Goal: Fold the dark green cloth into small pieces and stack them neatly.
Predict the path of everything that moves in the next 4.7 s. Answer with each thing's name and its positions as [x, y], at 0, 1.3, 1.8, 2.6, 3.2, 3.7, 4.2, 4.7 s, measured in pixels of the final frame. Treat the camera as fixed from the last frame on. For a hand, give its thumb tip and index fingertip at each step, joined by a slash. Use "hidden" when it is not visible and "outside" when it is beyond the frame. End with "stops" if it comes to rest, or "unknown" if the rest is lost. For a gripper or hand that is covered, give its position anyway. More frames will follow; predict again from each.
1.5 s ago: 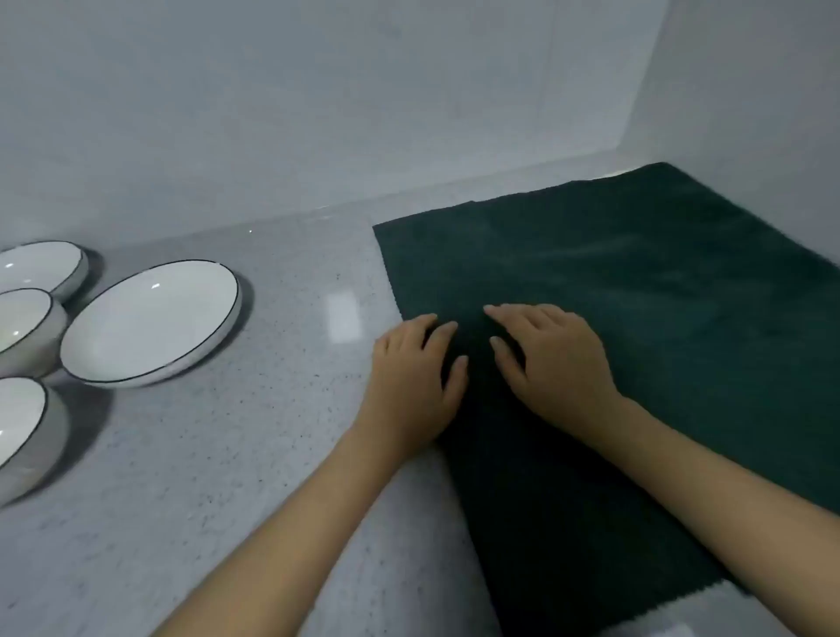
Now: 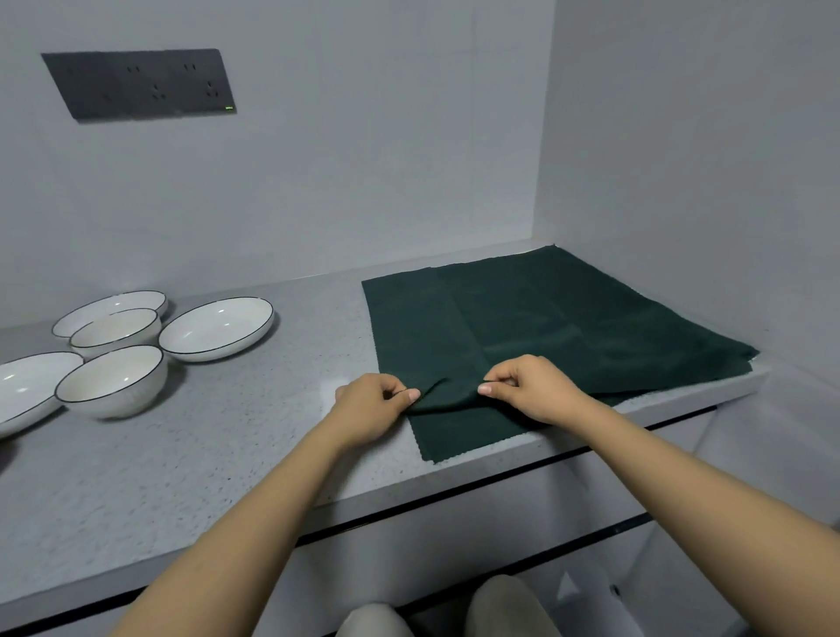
dark green cloth napkin: [538, 322] [491, 347] [465, 344] stops
left hand: [418, 388]/[405, 409] [351, 349]/[348, 359] [358, 351]/[364, 336] [418, 352]/[397, 328] [452, 348]/[428, 326] [452, 348]/[430, 327] [445, 348]/[440, 328] [447, 351]/[441, 330]
right hand: [478, 384]/[486, 397] [445, 339]/[456, 341] [434, 326]/[444, 332] [447, 325]/[454, 325] [524, 337]/[534, 334] [528, 322]/[516, 300] [520, 341]/[526, 322] [558, 335]/[570, 316]

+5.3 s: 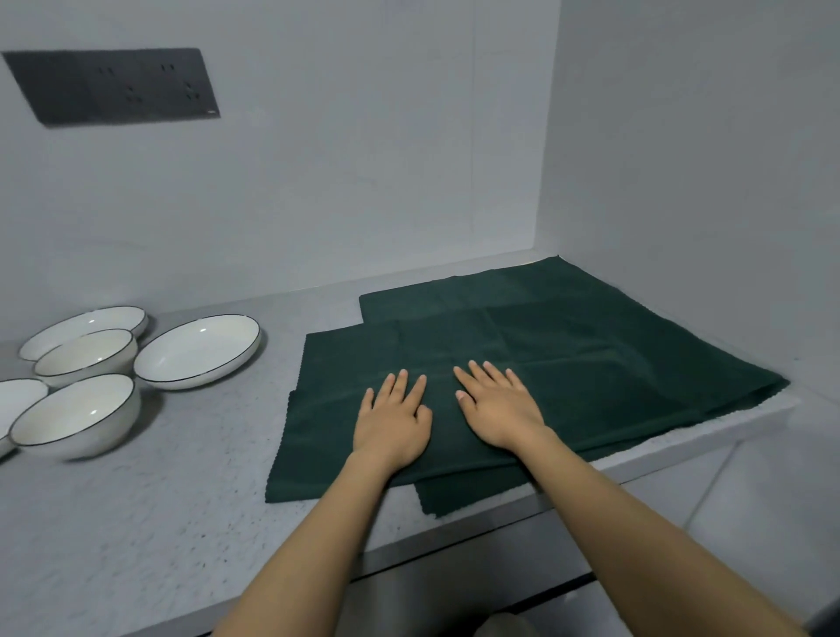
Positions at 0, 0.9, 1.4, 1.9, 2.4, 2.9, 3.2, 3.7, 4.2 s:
dark green cloth napkin: [472, 384] [473, 386] [467, 383] [455, 396] [466, 420] [469, 425] [465, 425] [476, 422] [473, 422]
left hand: [420, 400]/[418, 369] [385, 338]/[389, 330] [400, 321]/[394, 317] [384, 354]/[371, 357] [373, 461]/[380, 450] [381, 475]/[381, 462] [402, 429]/[408, 425] [471, 398]/[455, 368] [469, 399]/[453, 369]
right hand: [459, 389]/[456, 363] [460, 330]/[457, 319] [450, 313]/[453, 309] [484, 331]/[480, 331] [516, 447]/[507, 436] [520, 455]/[511, 445] [525, 450]/[522, 443] [532, 443]/[527, 443] [584, 410]/[595, 395]

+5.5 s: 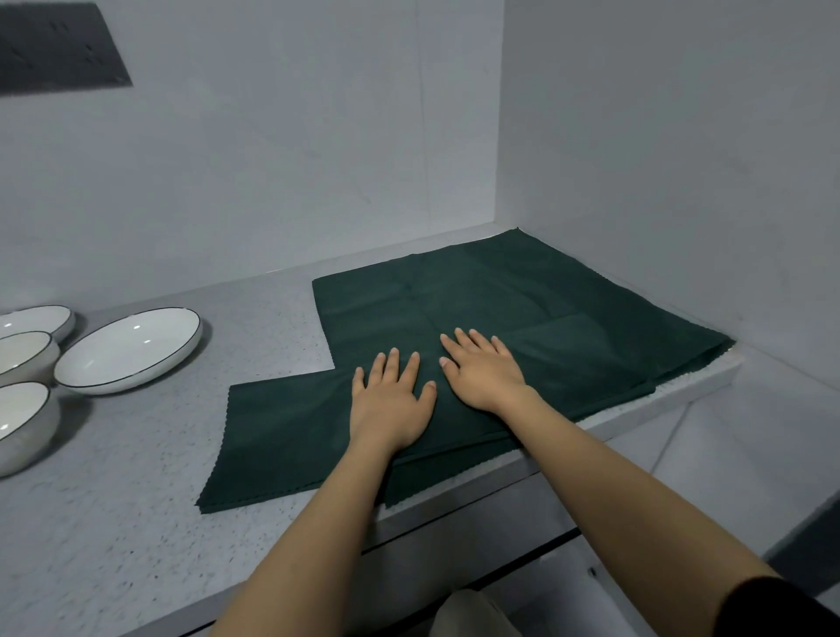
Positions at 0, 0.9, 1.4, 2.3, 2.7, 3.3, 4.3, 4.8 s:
dark green cloth napkin: [440, 401] [442, 399] [446, 398] [457, 396] [451, 395] [484, 382] stops
left hand: [430, 378]/[414, 346] [416, 376]/[412, 346] [328, 394]/[323, 365] [275, 405]/[258, 400] [267, 381]/[232, 383] [388, 309]/[379, 324] [445, 374]/[440, 347] [419, 353]/[433, 351]
right hand: [447, 354]/[447, 330] [430, 365]/[423, 340] [426, 371]/[422, 346] [340, 415]/[344, 361] [355, 467]/[348, 372] [444, 358]/[438, 356] [477, 405]/[460, 394] [485, 406]/[463, 405]

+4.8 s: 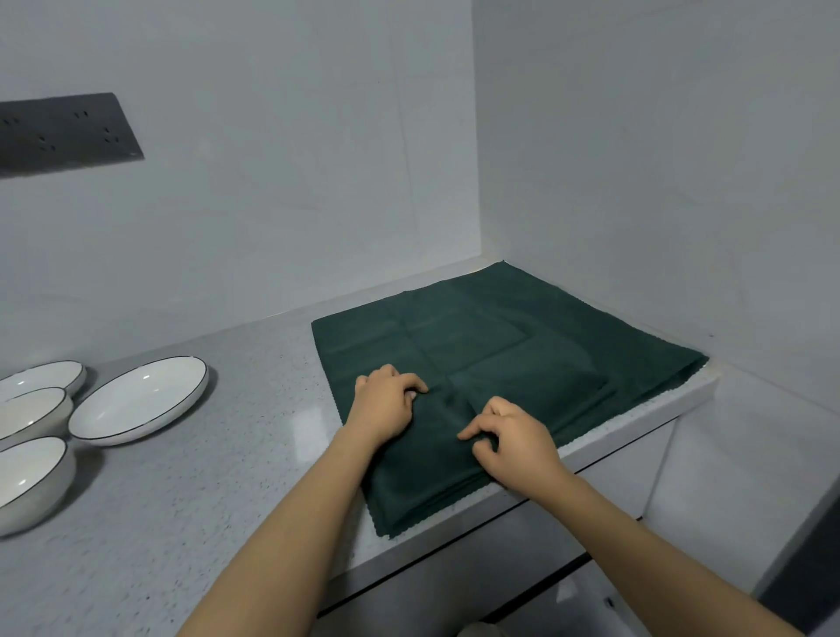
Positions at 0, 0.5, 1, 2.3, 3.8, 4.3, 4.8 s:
dark green cloth napkin: [483, 410] [360, 442] [288, 480] [300, 470] [298, 510] [294, 516] [295, 520]
left hand: [414, 386]/[428, 383] [296, 443]/[310, 428] [220, 509]/[214, 493] [235, 455]/[243, 448] [225, 484]/[236, 477] [225, 493]/[243, 471] [299, 500]/[288, 449]
right hand: [479, 434]/[458, 434] [404, 421]/[380, 432] [331, 443]/[310, 449] [337, 417]/[326, 410] [331, 438]/[323, 442] [331, 465]/[323, 459] [324, 497]/[313, 479]

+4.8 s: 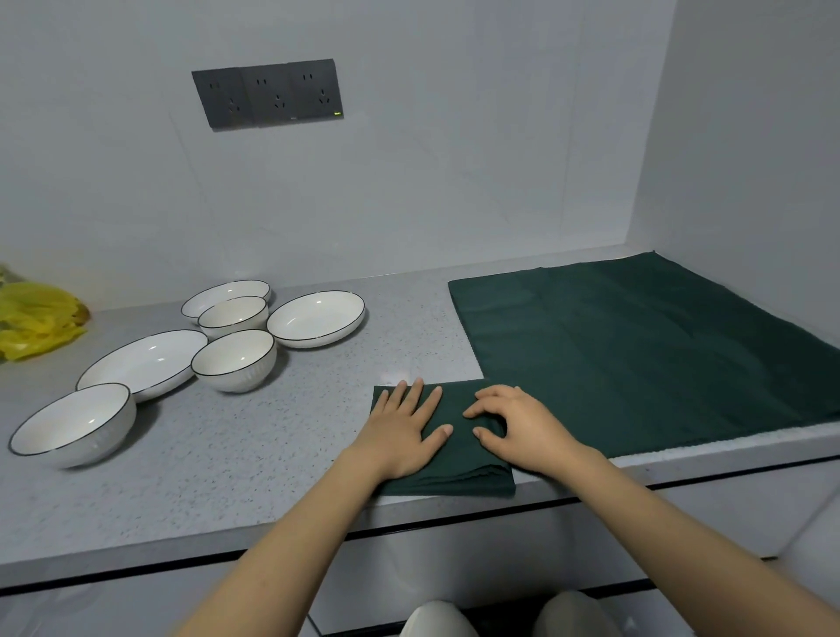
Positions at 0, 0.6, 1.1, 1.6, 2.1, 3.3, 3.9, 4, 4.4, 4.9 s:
dark green cloth napkin: [441, 437] [431, 435] [425, 434] [427, 433] [424, 425] [417, 405] [419, 408] [420, 408] [418, 417] [412, 357]
left hand: [447, 422]/[438, 380] [428, 414]/[423, 380] [389, 419]/[376, 387] [426, 478]/[439, 443] [403, 454]/[409, 462] [376, 384]/[384, 381] [405, 406]/[402, 379] [392, 409]/[389, 381] [385, 424]/[387, 424] [408, 373]/[398, 353]
right hand: [471, 425]/[461, 408] [444, 402]/[441, 373] [455, 403]/[464, 370] [457, 485]/[447, 462] [450, 435]/[459, 442] [460, 400]/[444, 383] [443, 395]/[447, 366] [446, 396]/[452, 364] [445, 415]/[446, 398] [443, 359]/[438, 345]

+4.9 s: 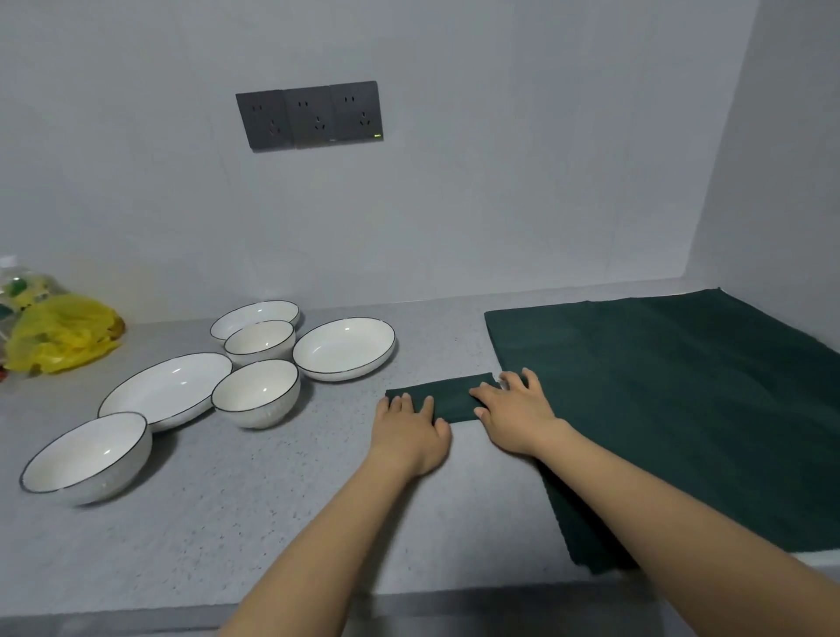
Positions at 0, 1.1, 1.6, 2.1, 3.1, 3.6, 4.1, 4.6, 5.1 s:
dark green cloth napkin: [444, 399] [438, 296] [437, 295] [436, 289] [460, 306] stops
dark green cloth napkin: [689, 401] [689, 401] [689, 401] [689, 401] [689, 401] [751, 413] [747, 409] [741, 404] [670, 433]
left hand: [437, 414]/[427, 389] [434, 305]/[421, 294] [431, 303]/[420, 294] [443, 303]/[432, 291] [578, 469]/[575, 434] [630, 525]/[618, 489] [594, 454]/[590, 471] [584, 440]/[575, 463] [510, 467]/[488, 480]
right hand: [477, 400]/[472, 383] [460, 305]/[456, 292] [458, 303]/[453, 291] [468, 304]/[463, 292] [604, 467]/[593, 437] [626, 498]/[643, 499] [665, 479]/[664, 479] [659, 459]/[671, 469] [654, 484]/[701, 491]

